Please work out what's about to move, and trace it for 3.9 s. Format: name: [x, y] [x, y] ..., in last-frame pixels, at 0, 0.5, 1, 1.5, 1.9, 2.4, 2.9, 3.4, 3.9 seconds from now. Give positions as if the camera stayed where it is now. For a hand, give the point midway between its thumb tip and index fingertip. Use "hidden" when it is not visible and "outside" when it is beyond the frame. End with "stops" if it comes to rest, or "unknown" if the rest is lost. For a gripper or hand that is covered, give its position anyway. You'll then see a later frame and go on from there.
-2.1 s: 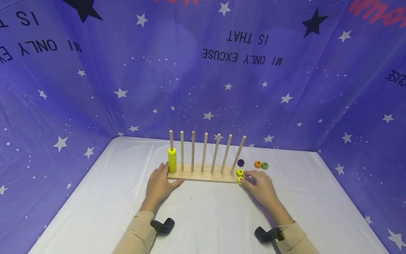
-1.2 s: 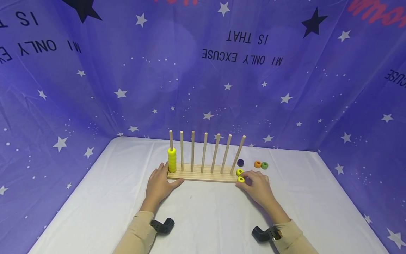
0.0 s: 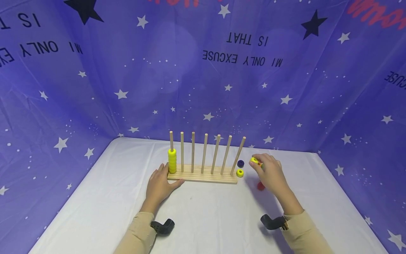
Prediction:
yellow ring bead: [254, 161] [260, 137] [243, 122] [211, 124] [184, 124] [170, 128] [171, 132] [171, 133] [172, 147]
right hand: [251, 161] [257, 137] [238, 123] [206, 124] [179, 124] [165, 129] [166, 132] stops

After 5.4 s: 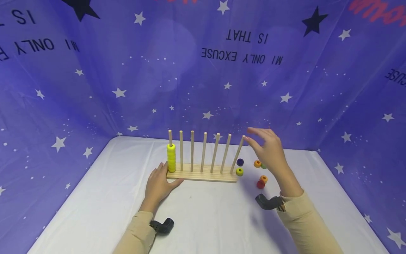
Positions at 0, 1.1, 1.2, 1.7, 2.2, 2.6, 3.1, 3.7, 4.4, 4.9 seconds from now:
yellow ring bead: [239, 171] [239, 171] [239, 172] [239, 171] [239, 171] [243, 167] [252, 150] [252, 127] [221, 121] [178, 126]
right hand: [245, 135] [241, 167] [240, 168] [237, 171] [237, 171] [240, 168] [250, 150] [250, 128] [218, 121] [176, 127]

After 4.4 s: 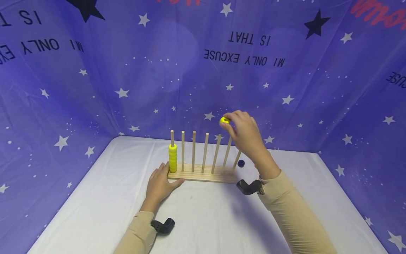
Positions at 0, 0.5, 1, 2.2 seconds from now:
yellow ring bead: [225, 121] [182, 126] [171, 128] [171, 137]
right hand: [220, 121] [178, 127] [167, 129] [169, 131]

